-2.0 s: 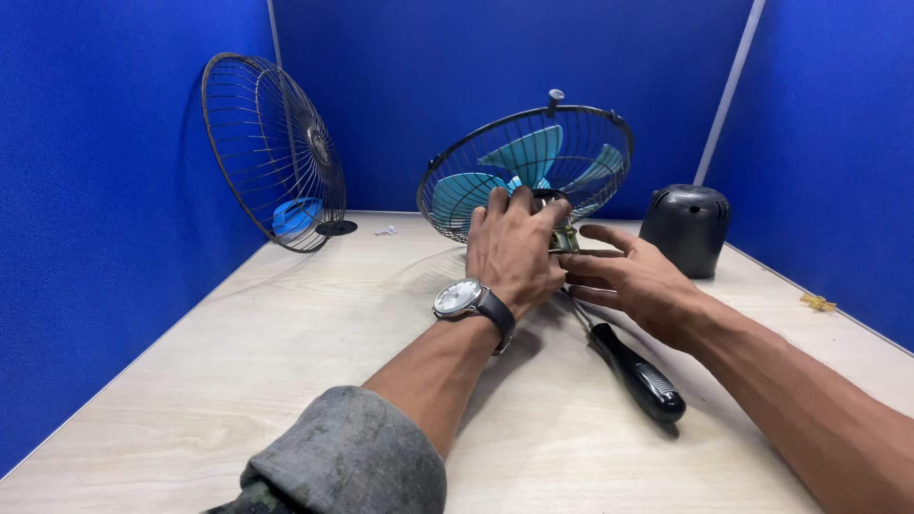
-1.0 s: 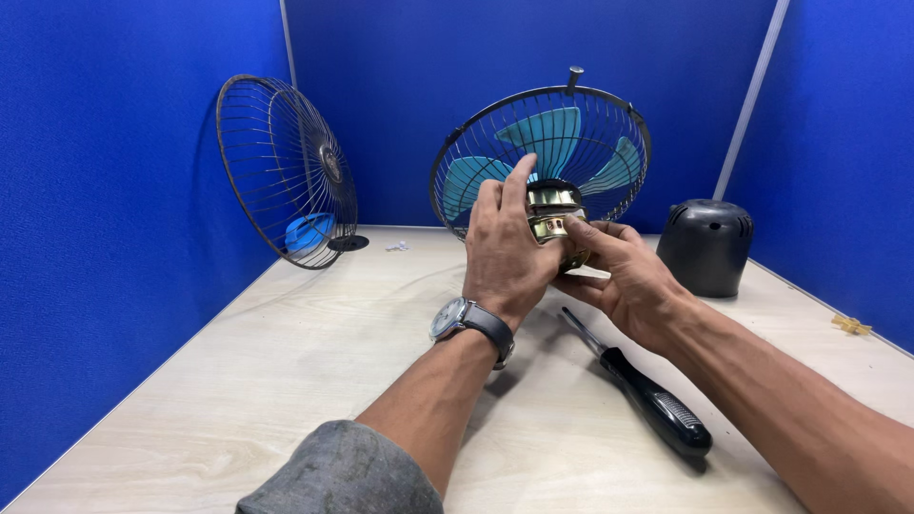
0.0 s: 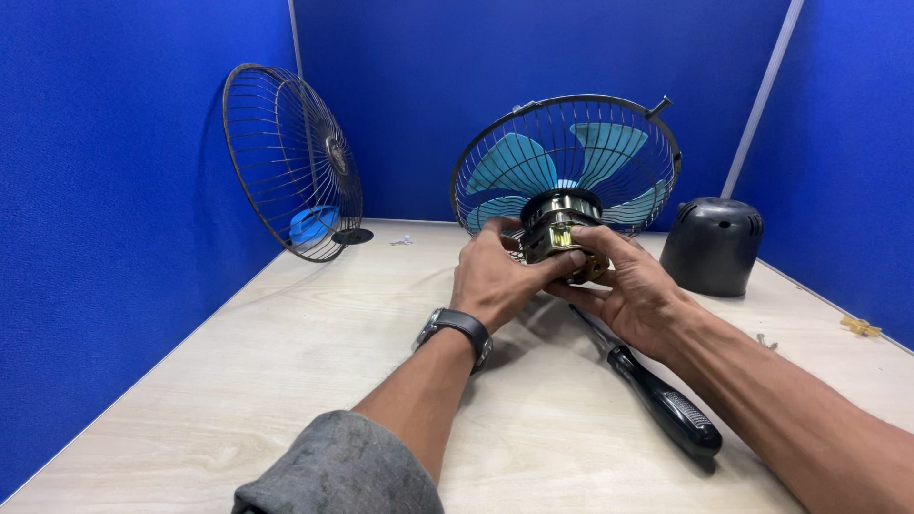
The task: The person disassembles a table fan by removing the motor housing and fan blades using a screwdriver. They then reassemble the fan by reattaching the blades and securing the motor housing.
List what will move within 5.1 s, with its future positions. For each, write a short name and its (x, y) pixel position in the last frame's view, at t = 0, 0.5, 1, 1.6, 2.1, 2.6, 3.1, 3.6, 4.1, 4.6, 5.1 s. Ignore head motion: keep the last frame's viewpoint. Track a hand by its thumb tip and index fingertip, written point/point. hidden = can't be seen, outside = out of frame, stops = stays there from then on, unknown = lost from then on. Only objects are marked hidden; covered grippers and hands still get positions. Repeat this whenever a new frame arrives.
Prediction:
fan motor assembly with teal blades and rear guard: (563, 196) (531, 201) (513, 197) (516, 204) (578, 203) (551, 196) (530, 196) (529, 193) (525, 197) stops
small metal nut: hidden hidden hidden (595, 294) (669, 332) (703, 340) (746, 350) stops
left hand: (579, 264)/(514, 230) (544, 213)/(535, 250) (532, 207)/(515, 237) (546, 215)/(513, 240) (616, 224)/(549, 241) (573, 202)/(551, 239) (506, 207)/(541, 224) (538, 195)/(562, 214) (539, 203)/(543, 232) (547, 205)/(548, 224) (544, 206)/(553, 242)
right hand: (577, 235)/(570, 244) (555, 237)/(541, 252) (592, 277)/(596, 256) (613, 300)/(603, 292) (696, 327)/(677, 319) (619, 260)/(626, 238) (541, 249)/(547, 267) (568, 237)/(549, 254) (563, 241)/(546, 257) (567, 246)/(550, 262) (561, 249)/(539, 261)

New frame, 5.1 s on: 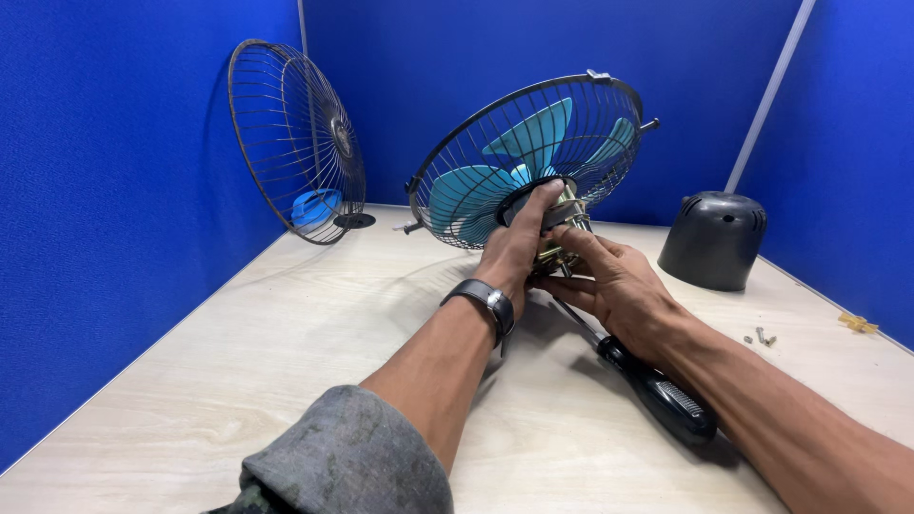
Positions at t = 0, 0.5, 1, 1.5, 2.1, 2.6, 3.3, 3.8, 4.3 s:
fan motor assembly with teal blades and rear guard: (531, 183) (530, 190) (524, 184) (515, 184) (518, 185) (514, 169) (530, 168) stops
black-handled screwdriver: (636, 371) (636, 371) (636, 371) (634, 374) (661, 352) (641, 301) (624, 308) (637, 315) (635, 319)
left hand: (553, 188)/(559, 227) (541, 200)/(552, 220) (544, 194)/(542, 218) (535, 189)/(530, 211) (540, 194)/(533, 215) (526, 172)/(538, 205) (552, 172)/(554, 199) (561, 161)/(559, 194) (546, 169)/(548, 195)
right hand: (568, 232)/(543, 245) (559, 243)/(560, 245) (572, 245)/(595, 238) (585, 338)/(620, 328) (623, 325)/(637, 345) (643, 283)/(614, 301) (614, 277)/(589, 295) (639, 302)/(603, 320) (630, 296)/(598, 327)

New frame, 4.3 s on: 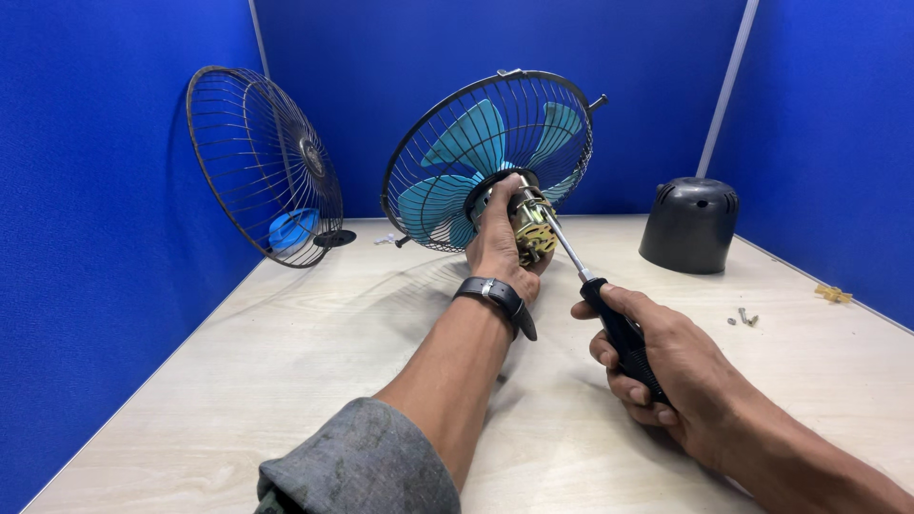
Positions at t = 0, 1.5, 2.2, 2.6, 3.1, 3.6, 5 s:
left hand: (514, 176)/(520, 200) (516, 188)/(524, 211) (523, 192)/(524, 214) (521, 192)/(524, 215) (521, 192)/(524, 213) (522, 192)/(528, 216) (520, 184)/(531, 210)
right hand: (607, 290)/(582, 324) (621, 299)/(605, 331) (617, 296)/(602, 330) (614, 297)/(599, 331) (617, 299)/(601, 332) (621, 298)/(603, 333) (617, 288)/(597, 321)

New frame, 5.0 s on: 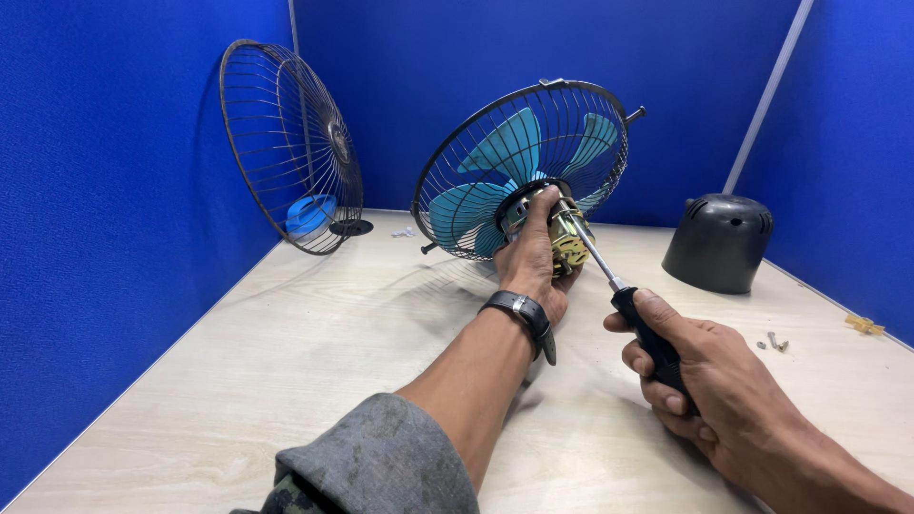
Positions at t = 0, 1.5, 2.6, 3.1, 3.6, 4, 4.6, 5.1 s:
left hand: (553, 186)/(560, 213) (550, 196)/(547, 211) (543, 192)/(544, 215) (547, 194)/(551, 216) (544, 197)/(525, 234) (544, 194)/(539, 222) stops
right hand: (646, 300)/(620, 333) (637, 320)/(621, 350) (632, 315)/(616, 347) (645, 313)/(613, 343) (642, 306)/(621, 338) (638, 314)/(623, 343) (646, 310)/(626, 341) (661, 297)/(619, 340)

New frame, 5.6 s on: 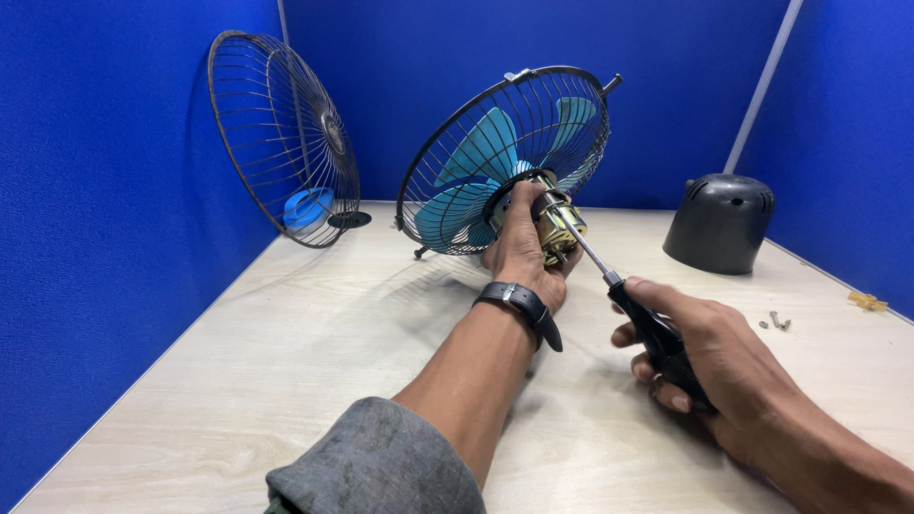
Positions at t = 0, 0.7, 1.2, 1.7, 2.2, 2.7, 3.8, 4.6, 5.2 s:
right hand: (645, 292)/(631, 328) (647, 294)/(624, 321) (626, 304)/(621, 319) (647, 294)/(615, 319) (646, 286)/(621, 316) (638, 288)/(626, 319) (649, 283)/(607, 311) (649, 281)/(613, 311) (667, 280)/(624, 317)

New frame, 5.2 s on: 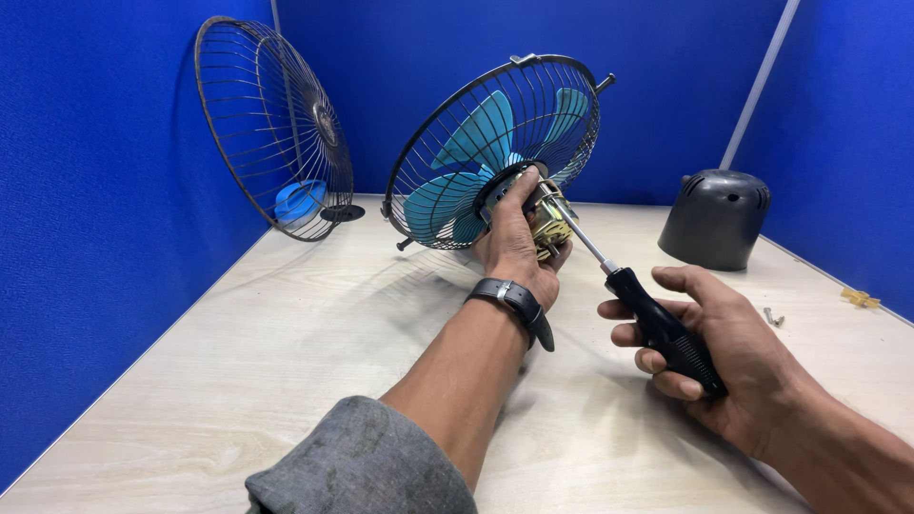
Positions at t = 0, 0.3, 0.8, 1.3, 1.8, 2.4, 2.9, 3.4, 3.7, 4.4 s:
right hand: (666, 275)/(622, 313) (646, 276)/(610, 306) (667, 273)/(626, 309) (635, 285)/(639, 312) (645, 274)/(613, 301) (658, 281)/(622, 308) (659, 283)/(639, 312) (648, 290)/(638, 312) (659, 274)/(625, 309) (651, 266)/(619, 309)

